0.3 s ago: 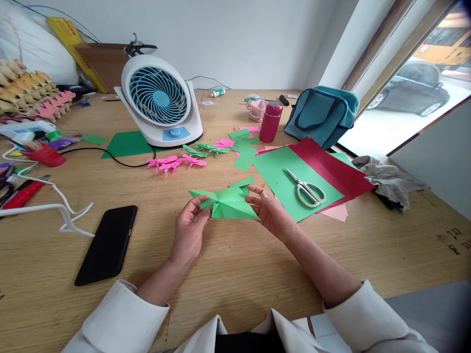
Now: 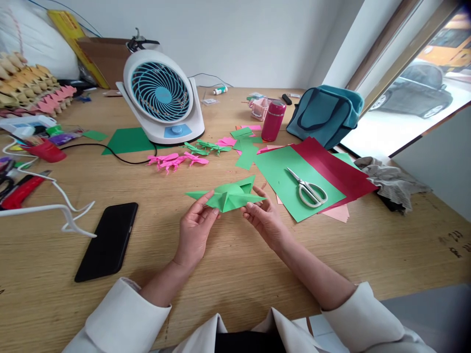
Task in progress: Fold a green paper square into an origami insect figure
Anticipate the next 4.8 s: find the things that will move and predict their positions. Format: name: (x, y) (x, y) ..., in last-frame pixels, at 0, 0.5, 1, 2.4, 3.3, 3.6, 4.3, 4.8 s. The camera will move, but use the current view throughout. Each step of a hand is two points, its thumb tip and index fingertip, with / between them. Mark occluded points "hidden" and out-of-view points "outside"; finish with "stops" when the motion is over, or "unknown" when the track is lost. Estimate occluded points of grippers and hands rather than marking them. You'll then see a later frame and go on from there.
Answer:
green origami paper being folded: (228, 198) (235, 196) (240, 199) (238, 227) (238, 225) (240, 224) (233, 225) (231, 225)
left hand: (220, 209)/(214, 193) (221, 214)/(218, 202) (229, 219)/(228, 195) (226, 221)/(226, 222) (222, 216)/(232, 206) (231, 222)/(235, 205) (230, 219)/(232, 215) (232, 220)/(232, 216)
right hand: (246, 204)/(251, 188) (244, 207)/(248, 197) (241, 211)/(248, 200) (242, 214)/(230, 216) (236, 217)/(234, 216) (241, 212)/(236, 213) (236, 217)/(240, 218) (236, 217)/(239, 219)

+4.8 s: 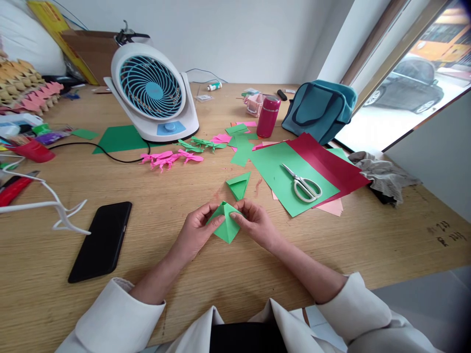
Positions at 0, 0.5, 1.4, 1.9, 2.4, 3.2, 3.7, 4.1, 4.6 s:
green origami paper being folded: (226, 222) (226, 223) (229, 230) (226, 224) (226, 225) (237, 226) (239, 230) (239, 226) (240, 226)
left hand: (226, 217)/(227, 212) (228, 221)/(224, 222) (232, 227)/(227, 233) (227, 218)/(224, 223) (224, 215)/(217, 221) (221, 223)/(226, 228) (232, 242)/(235, 236) (235, 241)/(236, 246) (234, 235)/(237, 239)
right hand: (230, 213)/(234, 215) (230, 216)/(234, 218) (234, 225)/(237, 224) (224, 227)/(232, 227) (226, 230)/(238, 232) (252, 223)/(246, 225) (248, 239)/(246, 237) (252, 237)/(248, 240) (249, 233)/(251, 238)

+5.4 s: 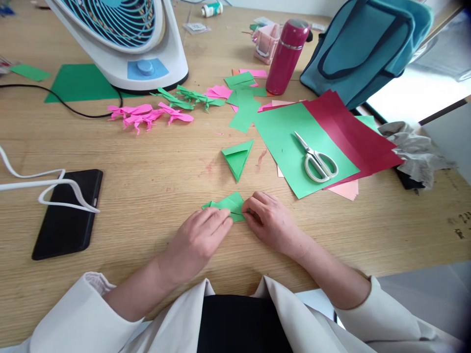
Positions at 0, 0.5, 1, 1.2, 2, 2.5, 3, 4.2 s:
green origami paper being folded: (230, 206) (231, 207) (231, 206) (231, 205) (229, 209) (234, 216) (228, 216) (228, 207)
left hand: (224, 226)/(234, 221) (231, 244)/(239, 222) (234, 249)/(240, 222) (239, 253)/(240, 221) (225, 244)/(219, 216) (221, 231)/(226, 210) (215, 225)/(230, 205) (215, 220)/(221, 220)
right hand: (246, 211)/(245, 217) (260, 215)/(250, 215) (257, 230)/(243, 220) (258, 230)/(246, 221) (251, 245)/(233, 234) (259, 220)/(244, 212) (240, 224)/(231, 221) (234, 216)/(238, 219)

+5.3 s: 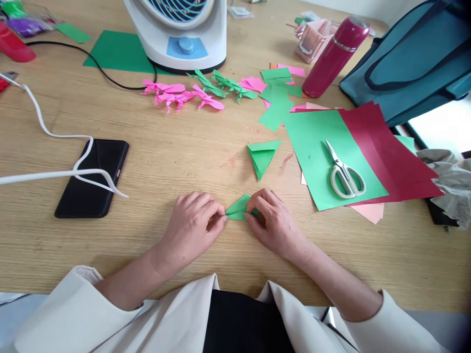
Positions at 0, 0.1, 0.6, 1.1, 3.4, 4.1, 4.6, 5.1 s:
green origami paper being folded: (239, 208) (238, 208) (238, 211) (256, 214) (265, 222) (265, 222) (247, 213) (256, 213)
black smartphone: (93, 178) (93, 178) (93, 178) (93, 178) (84, 182) (76, 188) stops
left hand: (222, 214)/(219, 220) (222, 214)/(219, 219) (215, 213)/(219, 216) (230, 245)/(240, 217) (31, 159)/(73, 174) (180, 218)/(185, 220) (244, 210)/(241, 201) (247, 211)/(240, 206)
right hand: (249, 214)/(249, 216) (249, 214)/(249, 216) (251, 210)/(245, 213) (251, 236)/(240, 215) (70, 208)/(100, 188) (200, 220)/(185, 214) (245, 200)/(243, 199) (246, 207)/(250, 200)

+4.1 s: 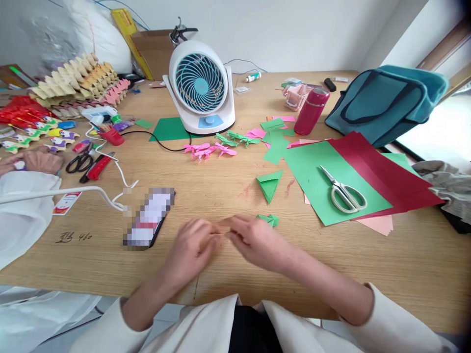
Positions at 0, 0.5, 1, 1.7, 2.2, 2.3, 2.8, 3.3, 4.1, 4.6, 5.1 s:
green origami paper being folded: (269, 221) (260, 226) (266, 226) (266, 231) (265, 224) (266, 221) (263, 206) (263, 205) (257, 205) (249, 205) (250, 209)
left hand: (215, 234)/(217, 237) (261, 229)/(257, 222) (263, 230)/(257, 226) (261, 234)/(253, 228) (260, 232)/(258, 226) (259, 228)/(252, 231) (253, 211)/(250, 219) (259, 221)/(259, 223) (260, 222)/(255, 223) (255, 212)/(242, 220) (254, 213)/(240, 219)
right hand: (228, 234)/(218, 230) (260, 220)/(258, 219) (262, 226)/(264, 220) (266, 237)/(268, 229) (267, 230)/(270, 228) (267, 227)/(270, 223) (260, 221)/(264, 214) (259, 217)/(265, 218) (266, 207)/(265, 221) (250, 226)/(262, 239) (250, 225)/(258, 240)

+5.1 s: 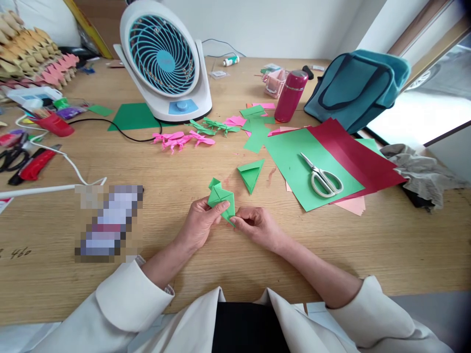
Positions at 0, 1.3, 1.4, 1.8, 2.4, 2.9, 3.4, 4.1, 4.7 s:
green origami paper being folded: (222, 200) (227, 203) (226, 204) (225, 207) (229, 212) (227, 212) (227, 213) (231, 210) (230, 208)
left hand: (233, 205)/(219, 213) (235, 209)/(225, 214) (232, 206)/(222, 211) (230, 203)/(222, 208) (235, 207)/(223, 214) (230, 200)/(223, 208) (229, 202)/(228, 206) (234, 210)/(231, 208) (233, 209)/(230, 213)
right hand: (229, 218)/(240, 233) (233, 229)/(248, 234) (233, 230)/(248, 234) (231, 234)/(247, 238) (236, 211)/(241, 204) (236, 216)/(233, 206) (234, 216)/(240, 216) (238, 210)/(245, 207) (233, 213)/(238, 212)

